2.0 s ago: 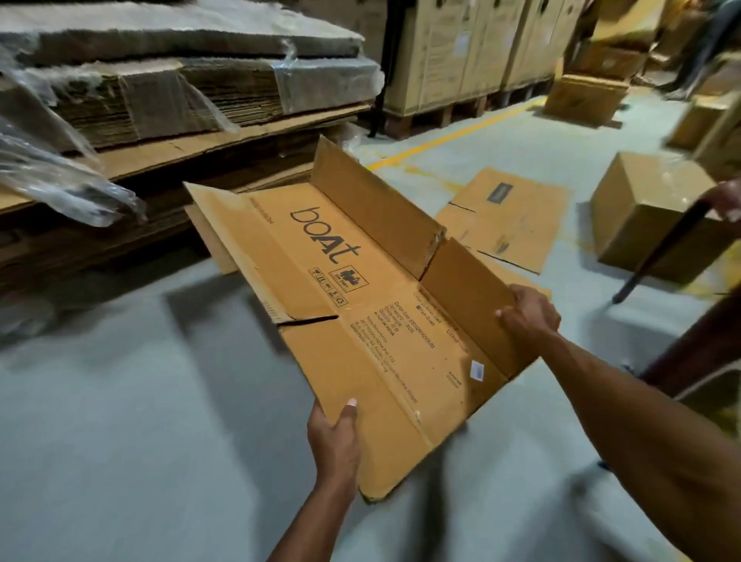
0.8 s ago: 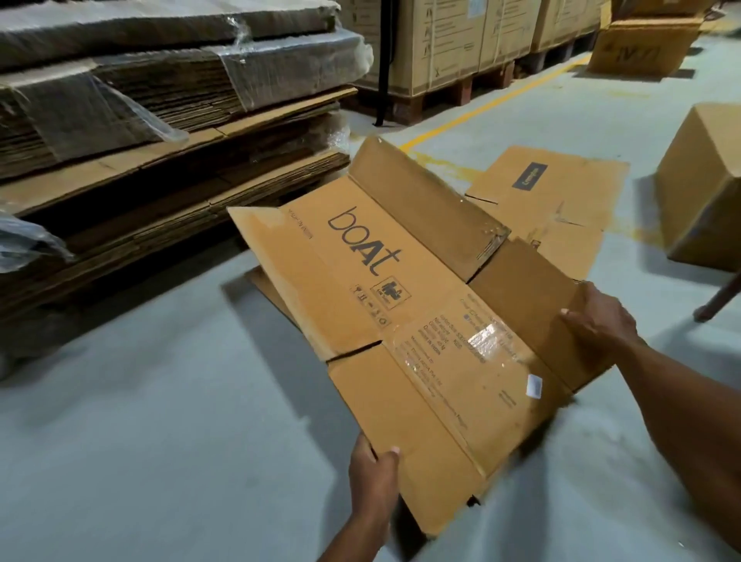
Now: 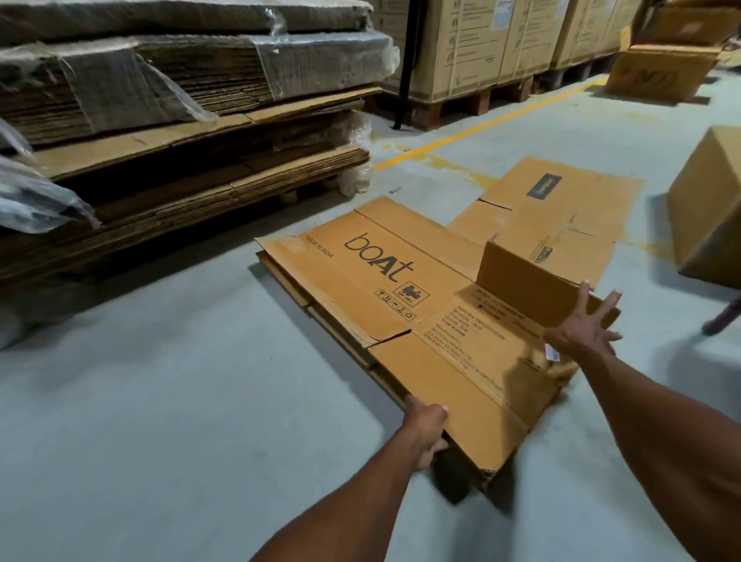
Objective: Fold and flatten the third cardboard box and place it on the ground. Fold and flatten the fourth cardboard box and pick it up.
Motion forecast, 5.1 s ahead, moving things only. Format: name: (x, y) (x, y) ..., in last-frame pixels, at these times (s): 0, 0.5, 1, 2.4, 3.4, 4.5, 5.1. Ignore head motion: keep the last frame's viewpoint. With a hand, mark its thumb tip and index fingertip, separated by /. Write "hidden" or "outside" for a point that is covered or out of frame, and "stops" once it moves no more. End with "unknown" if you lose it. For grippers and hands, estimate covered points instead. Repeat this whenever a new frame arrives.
flattened brown boAt box with one small white sticker: (434, 313) (309, 334) stops
left hand: (443, 415)/(429, 403) (371, 390)/(363, 390) outside unknown
right hand: (547, 339)/(581, 287) (491, 356)/(515, 334) (290, 292)/(326, 266) unknown

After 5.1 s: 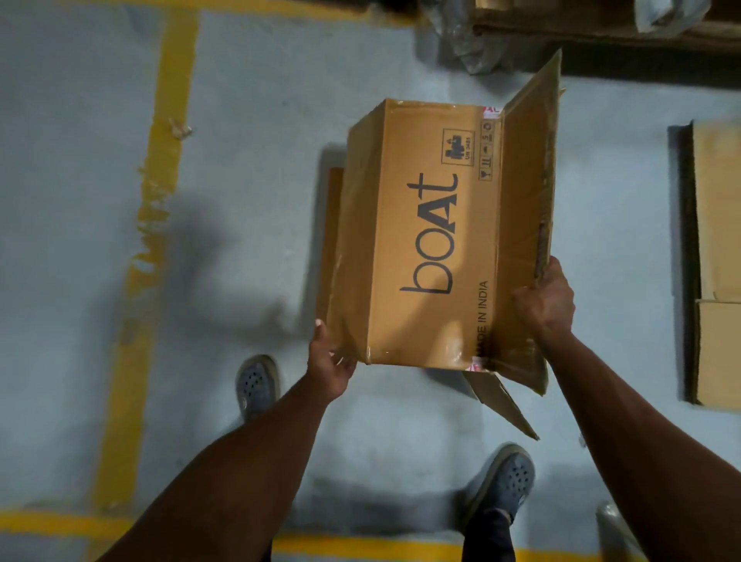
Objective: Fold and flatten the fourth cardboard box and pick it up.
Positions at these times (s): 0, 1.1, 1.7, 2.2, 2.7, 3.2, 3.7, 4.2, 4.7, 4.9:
brown boAt box with two white barcode labels: (434, 238) (416, 231) (410, 221) (418, 208) (419, 212) (415, 225) (419, 234) (505, 285) outside outside
left hand: (322, 318)/(341, 331) (386, 320)/(369, 277) (383, 347)/(360, 326) (343, 272)/(320, 285) (330, 265)/(304, 258) (356, 309)/(319, 294) (351, 304)/(342, 303) (407, 370)/(393, 361) outside/(696, 448) outside
right hand: (514, 281)/(532, 264) (424, 285)/(432, 291) (419, 252)/(439, 261) (522, 287)/(545, 267) (489, 280)/(528, 265) (465, 323)/(500, 318) (474, 318)/(483, 310) (616, 385)/(597, 376) outside outside

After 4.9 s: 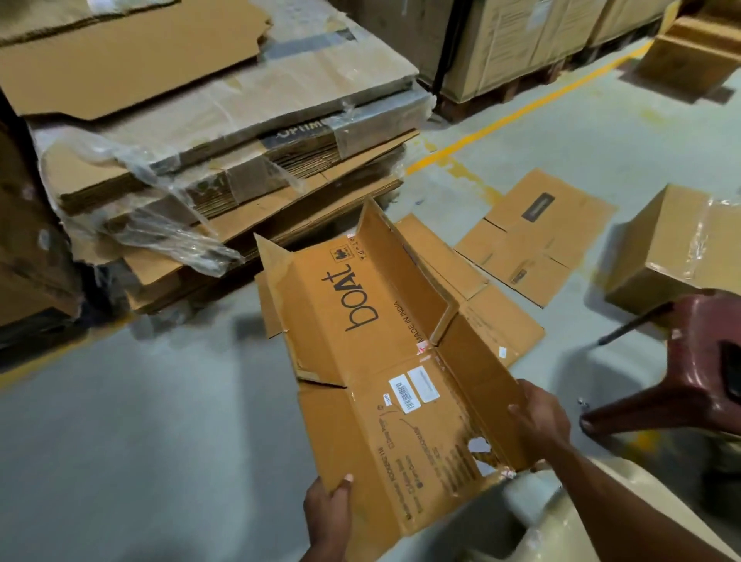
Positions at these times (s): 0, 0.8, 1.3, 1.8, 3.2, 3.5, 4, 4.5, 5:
brown boAt box with two white barcode labels: (391, 371) (453, 277) (455, 288) (445, 312) (448, 320) (451, 316) (473, 281) (499, 173) (430, 51)
left hand: (353, 479)/(342, 471) (430, 349)/(426, 343) (442, 355)/(433, 355) (430, 373)/(422, 381) (435, 372)/(425, 378) (430, 367)/(418, 369) (430, 340)/(420, 343) (418, 253)/(402, 269) (327, 152)/(310, 182)
right hand: (505, 395)/(508, 389) (543, 284)/(552, 293) (535, 287)/(540, 292) (514, 320)/(527, 326) (507, 329)/(513, 321) (505, 320)/(516, 313) (548, 286)/(559, 285) (617, 181)/(630, 182) (575, 69)/(593, 75)

